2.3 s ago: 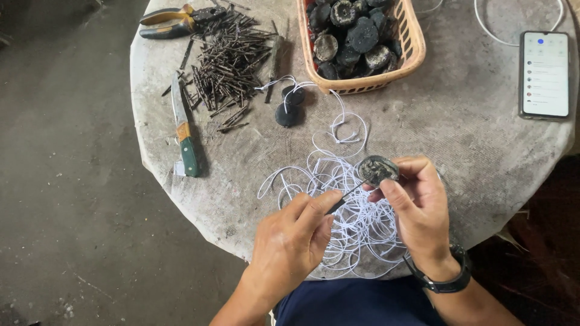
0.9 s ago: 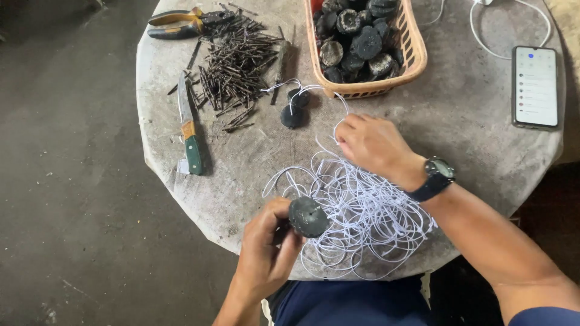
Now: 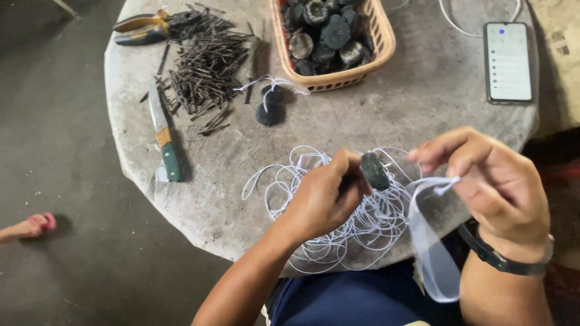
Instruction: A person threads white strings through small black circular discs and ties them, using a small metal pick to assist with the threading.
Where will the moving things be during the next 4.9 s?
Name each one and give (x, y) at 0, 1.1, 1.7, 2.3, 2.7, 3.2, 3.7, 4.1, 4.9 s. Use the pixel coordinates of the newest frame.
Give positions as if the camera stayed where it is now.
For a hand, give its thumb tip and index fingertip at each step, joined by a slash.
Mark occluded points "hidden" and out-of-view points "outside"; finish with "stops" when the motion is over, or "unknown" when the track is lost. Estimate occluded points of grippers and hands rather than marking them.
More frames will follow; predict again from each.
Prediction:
black round disc: (374, 171) (372, 166) (301, 148) (352, 163) (349, 170) (364, 196) (353, 193) (353, 188) (364, 181)
metal pick with dark handle: (349, 178) (349, 186) (312, 192) (342, 190) (330, 195) (329, 199) (327, 203) hidden hidden
knotted white string loop: (426, 222) (408, 181) (458, 202) (456, 184) (390, 192) (384, 196) (377, 188) (368, 188) hidden
left hand: (358, 185)/(360, 174) (379, 182)/(379, 164) (322, 167)/(326, 168) (375, 191)/(370, 181) (356, 188)/(354, 178) (345, 198)/(350, 200) (342, 195)/(346, 199) (342, 195)/(349, 194) (357, 216)/(353, 213)
right hand: (457, 183)/(449, 185) (419, 182)/(415, 179) (512, 150)/(510, 148) (516, 180)/(513, 177) (399, 195)/(392, 201) (395, 194)/(401, 212) (383, 192)/(372, 172) (378, 194)/(362, 172) (377, 183)/(363, 168)

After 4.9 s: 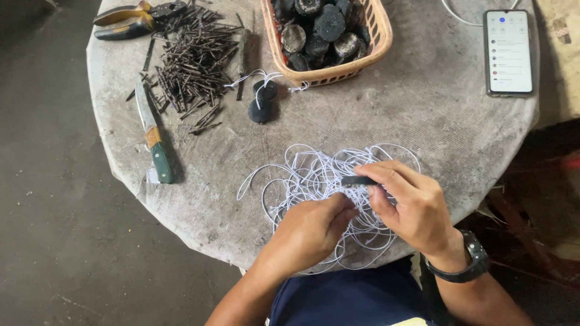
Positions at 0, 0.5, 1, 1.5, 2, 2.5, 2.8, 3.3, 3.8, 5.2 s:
black round disc: (360, 181) (349, 154) (371, 96) (344, 80) (334, 102) (337, 100) (333, 106) (335, 106) (334, 104) (333, 101)
metal pick with dark handle: hidden hidden hidden (271, 175) (248, 188) stops
knotted white string loop: hidden hidden (399, 104) (350, 89) (352, 110) (354, 107) (351, 111) (352, 111) (351, 108) (350, 105)
knife with green handle: (152, 136) (152, 136) (152, 136) (152, 136) (152, 136) (152, 136) (152, 136) (152, 136) (152, 138) (156, 150)
left hand: (353, 215)/(349, 211) (266, 209)/(280, 205) (286, 173)/(290, 163) (278, 172)/(270, 155) (210, 160)/(209, 163) (210, 163)/(207, 164) (211, 165)/(210, 166) (197, 144)/(195, 147) (157, 146)/(145, 139) (139, 73)/(139, 76)
right hand: (373, 183)/(358, 167) (347, 172)/(335, 165) (375, 103)/(363, 93) (354, 84)/(344, 77) (343, 104)/(335, 94) (347, 103)/(340, 91) (344, 109)/(339, 95) (344, 108)/(339, 95) (345, 103)/(337, 94) (344, 101)/(335, 92)

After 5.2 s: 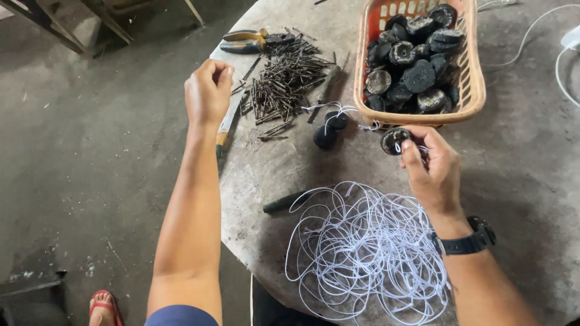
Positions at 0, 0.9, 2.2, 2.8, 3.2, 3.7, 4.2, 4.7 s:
black round disc: (396, 140) (389, 142) (386, 141) (379, 142) (384, 145) (378, 145) stops
knotted white string loop: (412, 149) (402, 146) (401, 148) (392, 148) (387, 152) (395, 156) (373, 155) (375, 161)
thin dark stick: hidden (306, 103) (379, 141) (377, 142) (376, 148) hidden hidden hidden
left hand: (236, 74)/(236, 76) (297, 100)/(311, 93) (361, 139)/(366, 138) (367, 139)/(370, 124) (370, 153)/(371, 128) (372, 146)/(374, 133) (370, 145)/(371, 132) (366, 149)/(366, 134)
right hand: (407, 143)/(401, 133) (403, 142)/(397, 129) (402, 146)/(399, 122) (397, 152)/(394, 124) (402, 149)/(394, 124) (390, 158)/(388, 127) (394, 153)/(389, 129) (384, 155)/(381, 131)

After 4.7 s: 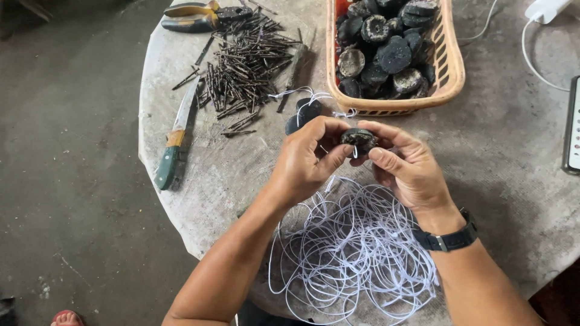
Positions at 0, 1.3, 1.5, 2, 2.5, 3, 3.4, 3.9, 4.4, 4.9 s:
black round disc: (359, 140) (297, 123) (298, 127) (284, 149) stops
black round disc with pale rim: hidden hidden hidden hidden hidden (402, 98) (434, 122) (412, 123) (400, 125) (399, 125)
metal pick with dark handle: (271, 200) (271, 200) (271, 200) (271, 200) (271, 200) (271, 200) (271, 200) (220, 199) (333, 171) (337, 166)
knotted white string loop: (355, 152) (353, 127) (339, 125) (320, 146) stops
left hand: (351, 147)/(349, 129) (277, 124)/(284, 114) (290, 116)/(286, 104) (290, 100)/(291, 107) (370, 53)/(360, 58) (392, 91)/(403, 75) (293, 177)/(287, 163) (218, 216)/(216, 198) (341, 196)/(350, 163) (353, 187)/(366, 153)
right hand: (370, 151)/(364, 122) (389, 130)/(386, 129) (404, 128)/(402, 118) (415, 122)/(415, 119) (424, 122)/(425, 120) (420, 133)/(454, 93) (445, 132)/(425, 119) (416, 134)/(415, 115) (409, 134)/(409, 119) (405, 137)/(414, 122)

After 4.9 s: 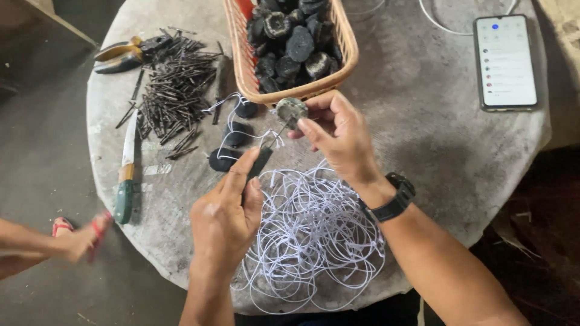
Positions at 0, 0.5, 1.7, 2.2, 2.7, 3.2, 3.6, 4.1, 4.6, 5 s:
black round disc with pale rim: (292, 112) (266, 140) (197, 195) (197, 193) (205, 190) (204, 192) (205, 192) (207, 193) (206, 192) (171, 205)
metal pick with dark handle: (259, 163) (258, 168) (203, 196) (208, 202) (206, 204) (206, 206) (204, 208) (201, 210) (199, 210) (167, 227)
knotted white string loop: hidden hidden hidden hidden hidden (361, 178) (379, 203) (379, 188) (406, 182) (422, 192)
left hand: (255, 181)/(260, 146) (259, 181)/(257, 146) (190, 206)/(190, 204) (188, 205)/(187, 201) (192, 202)/(193, 199) (194, 202)/(194, 197) (194, 201)/(193, 201) (196, 201)/(194, 201) (197, 199)/(195, 201) (177, 212)/(174, 206)
right hand: (299, 122)/(305, 105) (278, 151)/(275, 139) (370, 81)/(378, 82) (364, 89)/(358, 87) (316, 184)/(322, 168) (365, 168)/(349, 152) (403, 167)/(409, 167) (394, 190)/(388, 167) (427, 143)/(419, 139) (474, 180)/(463, 151)

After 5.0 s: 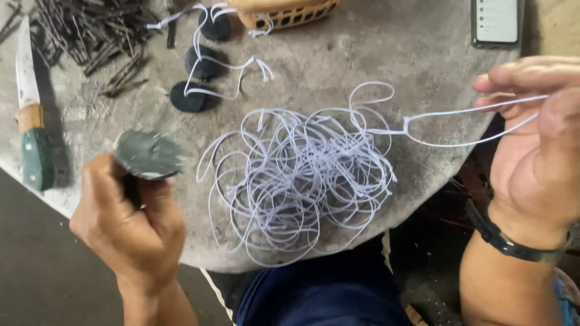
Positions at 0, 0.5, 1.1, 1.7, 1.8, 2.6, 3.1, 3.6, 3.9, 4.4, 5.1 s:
black round disc with pale rim: (150, 154) (380, 126) (394, 164) (390, 219) (378, 217) (361, 189) (379, 188) (349, 181) (357, 160) (306, 131) (295, 132)
metal pick with dark handle: (132, 188) hidden hidden hidden hidden hidden hidden hidden (295, 189) (212, 163) (212, 163)
knotted white string loop: (471, 122) (468, 135) (465, 151) (433, 152) (426, 151) (377, 182) (420, 205) (389, 181) (397, 165) (322, 130) (323, 134)
left hand: (159, 163)/(154, 156) (370, 138)/(368, 133) (373, 170)/(380, 168) (379, 221)/(378, 223) (368, 221)/(370, 219) (351, 201)/(354, 204) (353, 222)/(360, 207) (319, 225)/(307, 226) (263, 190)/(276, 195) (149, 112)/(155, 100) (81, 79)/(86, 81)
right hand: (563, 100)/(519, 76) outside (522, 101)/(488, 86) (466, 96)/(441, 85) (465, 95)/(440, 86) (369, 218)/(390, 176) (389, 199)/(385, 172) (355, 190)/(344, 172) (359, 174)/(356, 153) (301, 140)/(300, 123) (301, 141)/(303, 127)

